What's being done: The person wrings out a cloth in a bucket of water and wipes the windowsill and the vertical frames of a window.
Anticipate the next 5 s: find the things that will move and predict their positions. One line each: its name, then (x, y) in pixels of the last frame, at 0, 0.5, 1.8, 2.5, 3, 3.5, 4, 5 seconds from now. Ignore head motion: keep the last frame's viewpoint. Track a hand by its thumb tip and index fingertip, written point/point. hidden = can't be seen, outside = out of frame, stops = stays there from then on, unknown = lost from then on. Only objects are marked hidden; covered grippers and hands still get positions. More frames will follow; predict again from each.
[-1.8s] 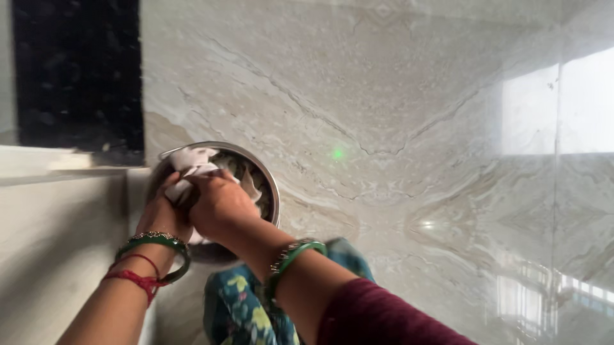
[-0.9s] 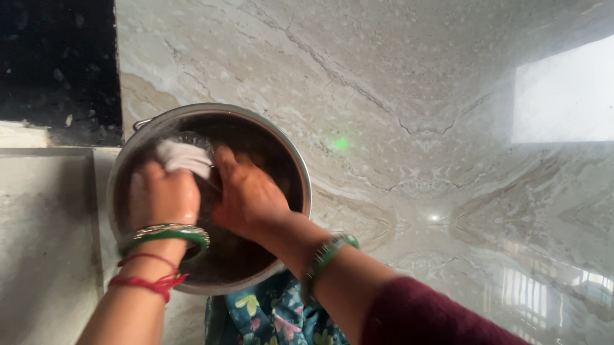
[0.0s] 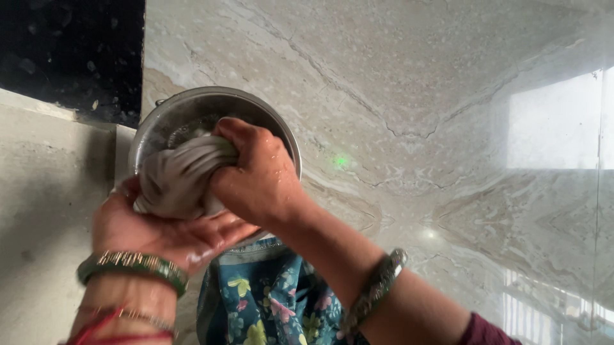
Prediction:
off-white cleaning cloth: (184, 177) (199, 182) (205, 194) (199, 157) (169, 158) (161, 164) (169, 164) (138, 156)
left hand: (171, 169)/(213, 171) (157, 159)/(206, 153) (173, 144)/(189, 139) (157, 125)/(185, 110) (149, 137)/(187, 120) (146, 142)/(180, 121) (160, 144)/(190, 124) (93, 88)/(120, 100)
right hand: (228, 171)/(218, 132) (220, 119)/(207, 139) (196, 140)/(187, 165) (206, 120)/(224, 124) (167, 187)/(151, 91) (160, 185)/(158, 130) (161, 148)/(177, 123) (170, 66)/(186, 125)

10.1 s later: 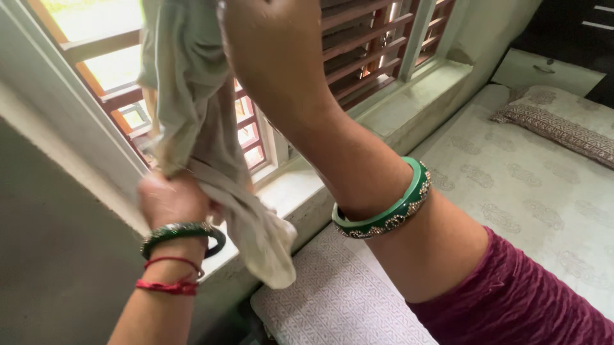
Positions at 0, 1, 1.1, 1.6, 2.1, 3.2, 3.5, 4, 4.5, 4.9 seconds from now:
off-white cleaning cloth: (201, 129) (234, 212) (232, 213) (300, 169) (295, 168) (306, 169) (334, 148) (360, 127) (390, 105) (397, 98)
left hand: (179, 174)/(190, 174) (227, 252)/(213, 225) (235, 257)/(220, 223) (315, 203)/(300, 165) (286, 193)/(290, 174) (301, 194)/(303, 169) (329, 172)/(331, 153) (359, 148)/(359, 131) (391, 125)/(389, 108) (396, 122)/(396, 100)
right hand: outside/(239, 9) (224, 236)/(228, 216) (227, 235)/(229, 215) (307, 168)/(303, 158) (300, 170)/(300, 160) (312, 169)/(323, 155) (341, 150)/(351, 138) (367, 129)/(375, 121) (395, 108)/(400, 101) (402, 102)/(408, 94)

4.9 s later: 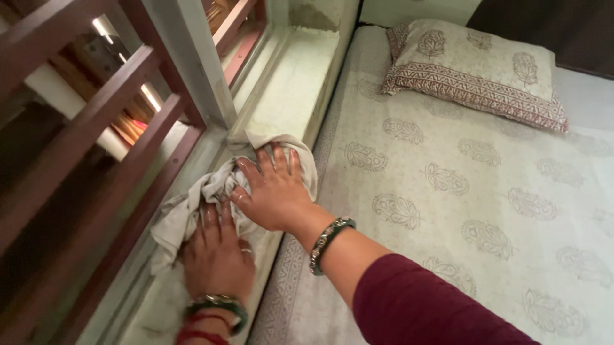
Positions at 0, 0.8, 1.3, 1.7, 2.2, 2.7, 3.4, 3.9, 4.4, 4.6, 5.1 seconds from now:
off-white cleaning cloth: (224, 184) (250, 130) (278, 73) (286, 55) (286, 53) (279, 67) outside outside outside outside (230, 159)
left hand: (242, 239)/(221, 195) (272, 181)/(254, 137) (300, 114)/(282, 84) (304, 91)/(286, 63) (301, 91)/(288, 60) (288, 101)/(283, 76) outside outside outside outside (248, 199)/(223, 186)
right hand: (235, 192)/(244, 157) (259, 136)/(265, 111) (284, 77)/(285, 57) (290, 58)/(295, 41) (291, 57)/(296, 40) (286, 67)/(287, 47) outside outside outside outside (244, 150)/(232, 144)

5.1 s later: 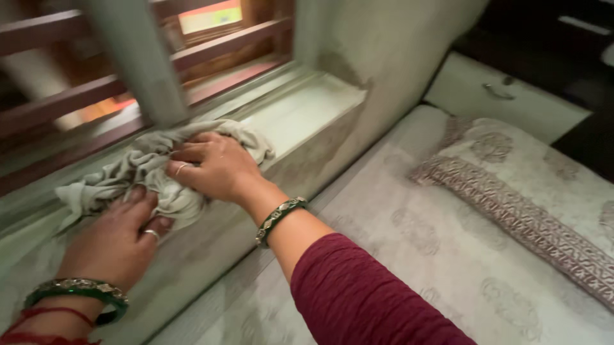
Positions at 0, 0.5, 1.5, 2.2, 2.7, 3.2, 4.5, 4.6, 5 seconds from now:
off-white cleaning cloth: (163, 172) (290, 106) outside outside (25, 201) (75, 175) outside outside (92, 161)
left hand: (161, 223)/(153, 197) (296, 138)/(291, 119) outside outside (7, 227)/outside (60, 202)/(30, 164) outside outside (84, 178)/(74, 150)
right hand: (168, 168)/(173, 158) (306, 92)/(309, 90) outside outside (60, 185)/(32, 155) (101, 166)/(77, 136) outside outside (120, 152)/(93, 119)

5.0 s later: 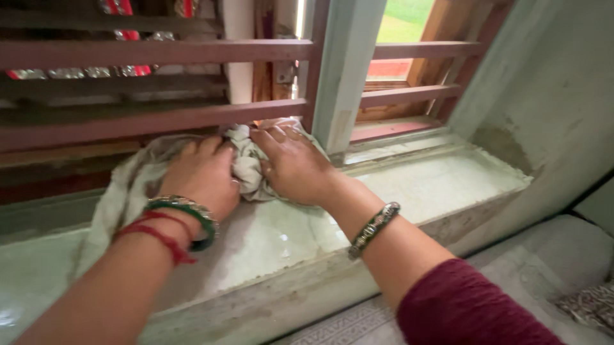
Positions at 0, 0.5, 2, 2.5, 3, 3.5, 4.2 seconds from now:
off-white cleaning cloth: (240, 165) (182, 175) (296, 173) (380, 139) (392, 139) (414, 137) (403, 142)
left hand: (228, 178)/(230, 151) (166, 201)/(164, 149) (294, 216)/(290, 195) (373, 169)/(372, 166) (379, 173)/(388, 161) (404, 166)/(398, 160) (377, 172)/(384, 157)
right hand: (266, 164)/(257, 130) (189, 178)/(197, 141) (348, 192)/(336, 158) (388, 152)/(388, 123) (416, 154)/(407, 131) (426, 156)/(421, 140) (421, 149)/(423, 134)

